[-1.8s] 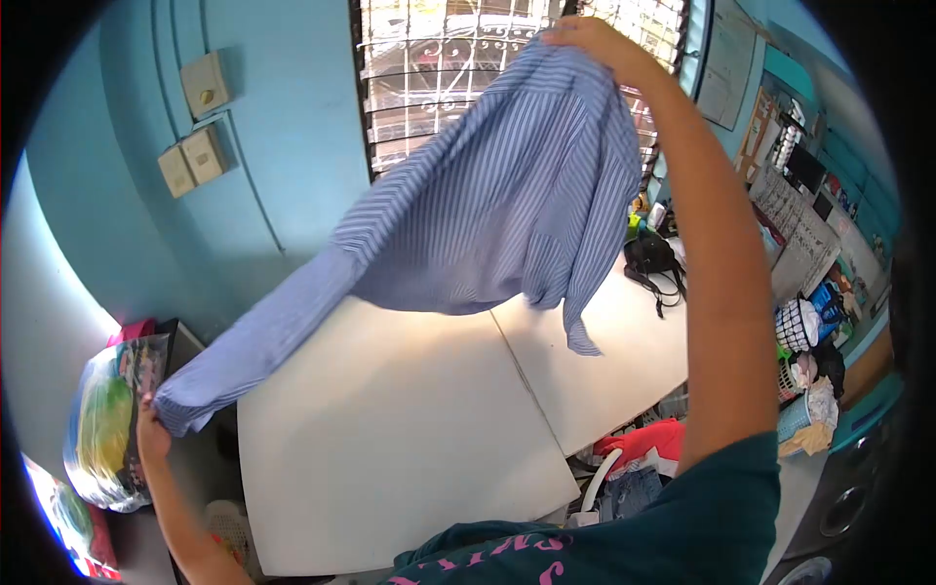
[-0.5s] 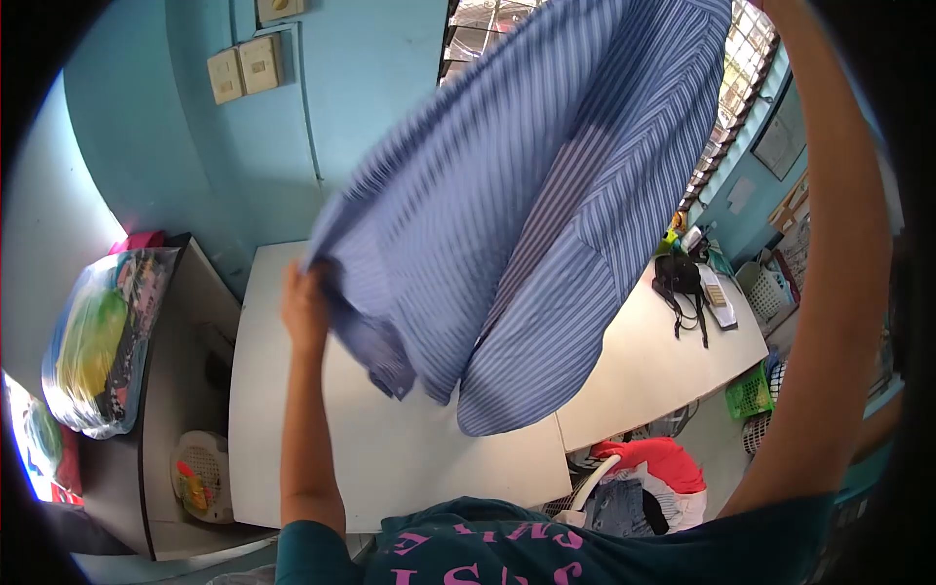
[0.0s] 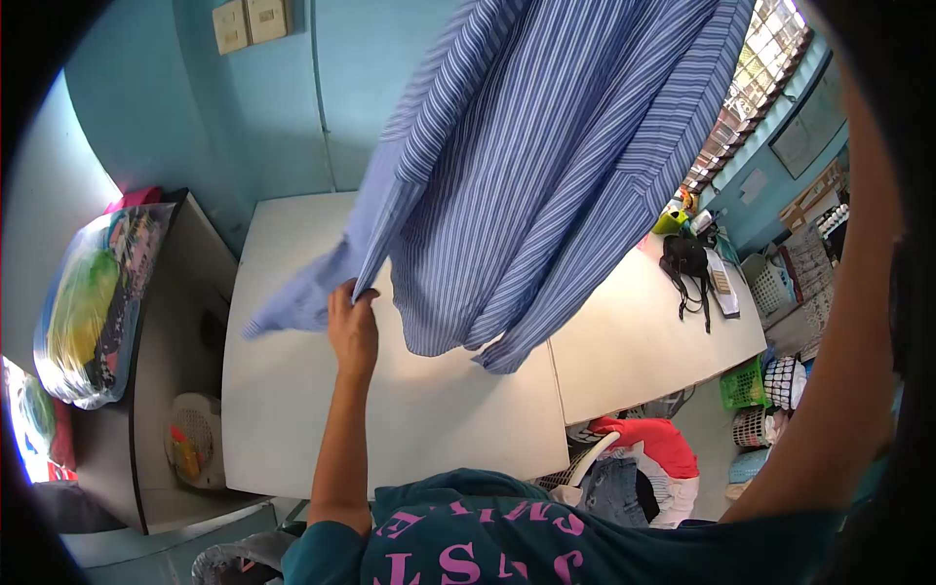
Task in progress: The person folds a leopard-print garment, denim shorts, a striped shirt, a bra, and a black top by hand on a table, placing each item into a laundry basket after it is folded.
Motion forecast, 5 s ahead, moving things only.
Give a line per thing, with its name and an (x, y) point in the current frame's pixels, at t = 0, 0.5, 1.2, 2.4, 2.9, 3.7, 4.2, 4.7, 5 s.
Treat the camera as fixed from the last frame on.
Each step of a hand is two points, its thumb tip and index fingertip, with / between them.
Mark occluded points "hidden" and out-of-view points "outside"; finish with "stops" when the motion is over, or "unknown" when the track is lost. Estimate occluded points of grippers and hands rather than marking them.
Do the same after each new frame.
blue striped long-sleeve shirt: hidden hidden (535, 206) (480, 216) (431, 308) (386, 245) (211, 152) (378, 291) (417, 313)

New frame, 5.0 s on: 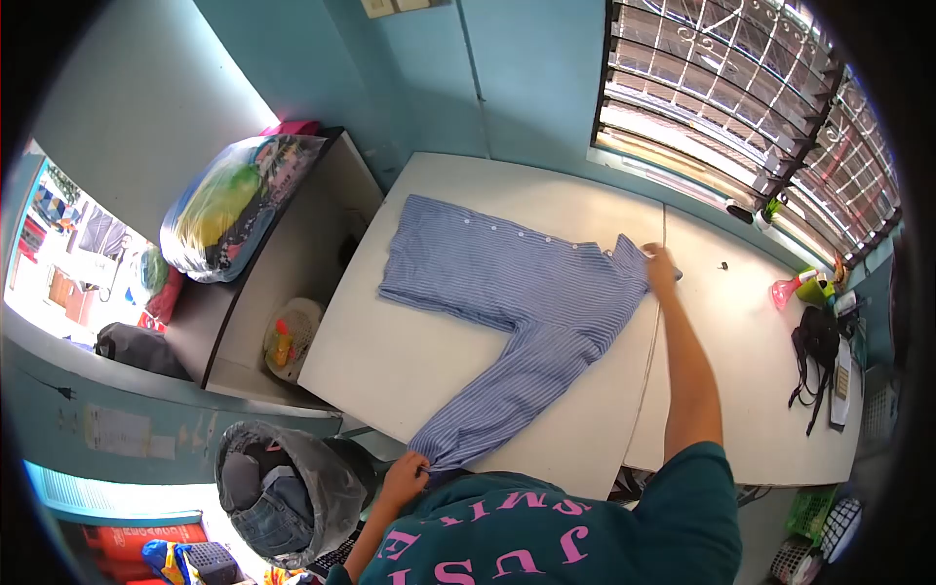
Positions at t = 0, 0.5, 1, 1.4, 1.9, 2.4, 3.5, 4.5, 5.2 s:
blue striped long-sleeve shirt: (519, 292) (523, 290) (519, 271) (515, 268) (518, 270) (538, 289) (528, 256) (550, 274) (523, 354)
left hand: (422, 473)/(424, 466) (358, 342)/(364, 336) (417, 215)/(420, 208) (423, 222)/(408, 229) (422, 208)/(422, 210) (448, 242)/(441, 246) (451, 213)/(447, 214) (488, 260)/(490, 240) (455, 347)/(456, 319)
right hand: (648, 261)/(645, 250) (619, 358)/(614, 344) (630, 349)/(634, 330) (608, 332)/(619, 325) (638, 343)/(643, 345) (582, 271)/(586, 269) (462, 206)/(464, 203) (578, 280)/(580, 266) (659, 381)/(674, 384)

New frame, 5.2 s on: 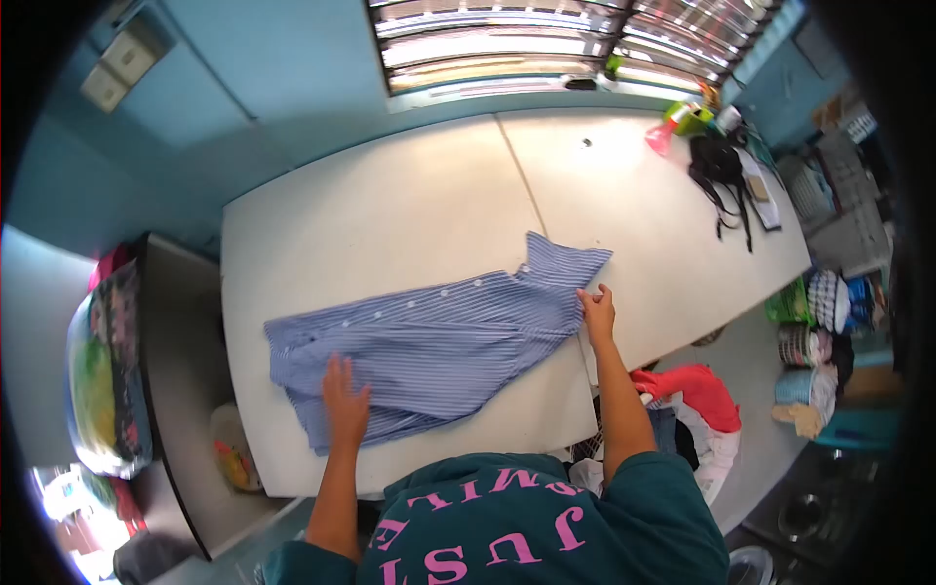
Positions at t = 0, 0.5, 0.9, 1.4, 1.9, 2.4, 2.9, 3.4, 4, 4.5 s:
blue striped long-sleeve shirt: (431, 355) (379, 366) (350, 369) (357, 367) (366, 360) (346, 362) (359, 373) (411, 414) outside outside
left hand: (366, 387)/(348, 361) (301, 403)/(308, 389) (284, 403)/(274, 395) (302, 367)/(305, 349) (401, 404)/(385, 373) (293, 394)/(312, 384) (369, 450)/(369, 450) (383, 459)/(374, 453) outside outside
right hand: (582, 294)/(598, 286) (476, 272)/(486, 244) (335, 390)/(321, 382) (423, 352)/(442, 325) (420, 355)/(421, 323) (319, 412)/(307, 385) (333, 340)/(330, 299) (429, 397)/(422, 379) outside outside

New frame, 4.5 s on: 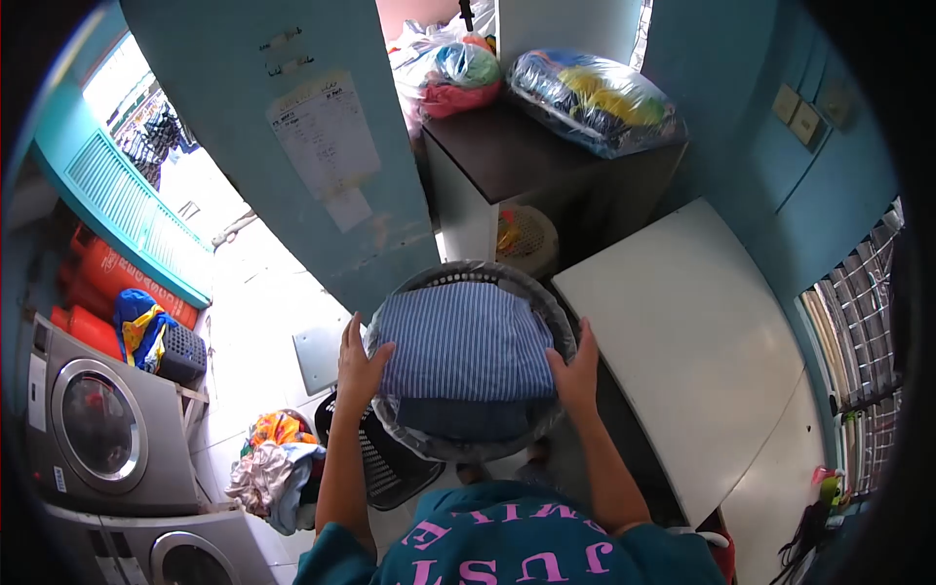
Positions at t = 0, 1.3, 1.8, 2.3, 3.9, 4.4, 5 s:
blue striped long-sleeve shirt: (464, 344) (498, 333) (472, 335) stops
ripped blue denim shorts: outside outside outside outside (554, 565) (658, 478) (717, 403)
left hand: (392, 343)/(360, 317) (560, 344)/(550, 303) (679, 532)/(706, 507) (667, 566)/(703, 549) (501, 538)/(520, 534) (601, 457)/(617, 435) (715, 448)/(732, 386)
right hand: (543, 353)/(574, 320) (658, 547)/(669, 541) outside outside (691, 557)/(690, 546) (729, 541)/(738, 523) (722, 493)/(733, 452)

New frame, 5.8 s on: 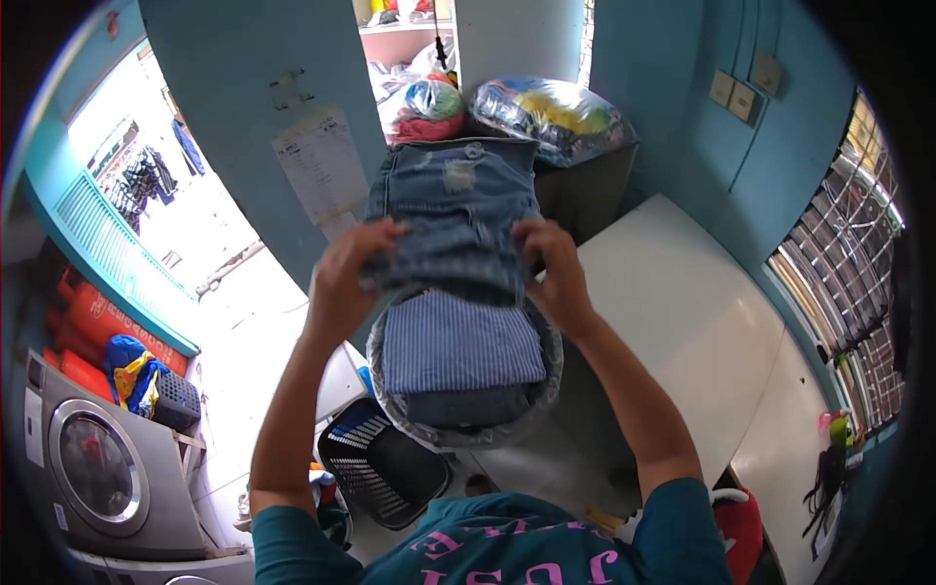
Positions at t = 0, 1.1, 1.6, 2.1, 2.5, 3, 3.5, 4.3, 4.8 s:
ripped blue denim shorts: (450, 219) (463, 362) (469, 368) (465, 347) stops
black top with printed graphic: (688, 570) (688, 570) (688, 570) (688, 570) (672, 574) (689, 564) (731, 498) (584, 414) (645, 429)
left hand: (387, 279)/(392, 248) (453, 314)/(440, 294) (447, 319)/(435, 298) (480, 297)/(469, 273) (698, 432)/(714, 416) (772, 545)/(788, 530) (798, 519)/(822, 469) (610, 403)/(614, 378) (614, 444)/(629, 434)
right hand: (522, 280)/(530, 255) (468, 308)/(481, 291) (469, 310)/(480, 294) (649, 506)/(654, 500) (660, 572)/(677, 564) (706, 575)/(709, 571) (770, 508)/(782, 478) (640, 400)/(649, 395) (662, 409)/(651, 387)

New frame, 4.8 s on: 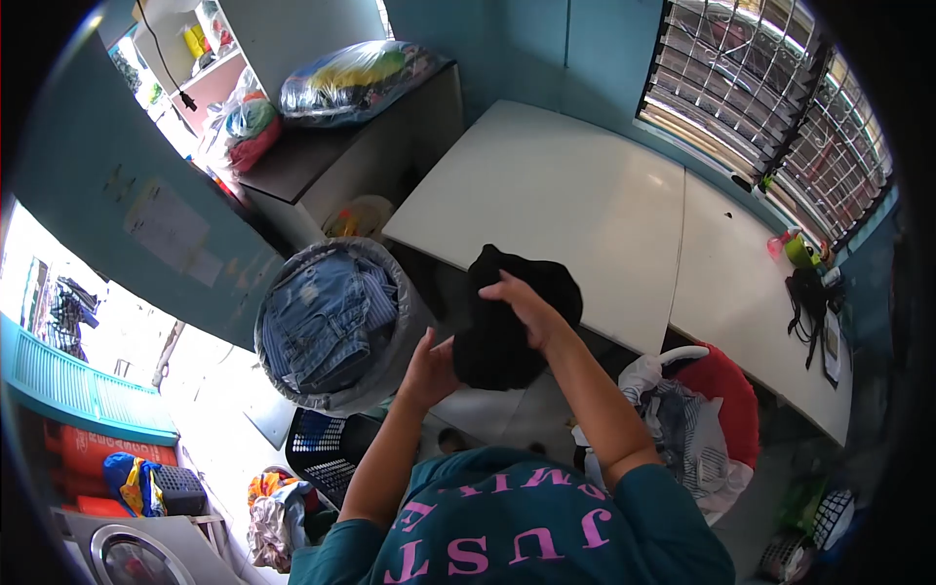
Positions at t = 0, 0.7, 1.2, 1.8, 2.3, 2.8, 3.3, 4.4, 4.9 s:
black top with printed graphic: (512, 319) (502, 352) (501, 221) (498, 361) (225, 243) (289, 306) (317, 290) (319, 317) (319, 317)
faded gray-blue denim cargo shorts: (652, 462) (652, 462) (652, 462) (652, 462) (652, 462) (652, 462) (652, 462) (733, 406) (588, 337)
left hand: (452, 344)/(476, 329) (469, 337)/(467, 316) (439, 217)/(445, 203) (451, 372)/(457, 352) (241, 321)/(235, 304) (261, 345)/(251, 331) (319, 300)/(301, 287) (681, 395)/(710, 354) (613, 305)/(606, 291)
right hand: (490, 291)/(483, 274) (541, 327)/(537, 324) (581, 211)/(586, 189) (544, 326)/(531, 314) (342, 270)/(328, 262) (377, 363)/(364, 347) (574, 431)/(574, 420) (728, 419)/(730, 412) (653, 324)/(664, 305)

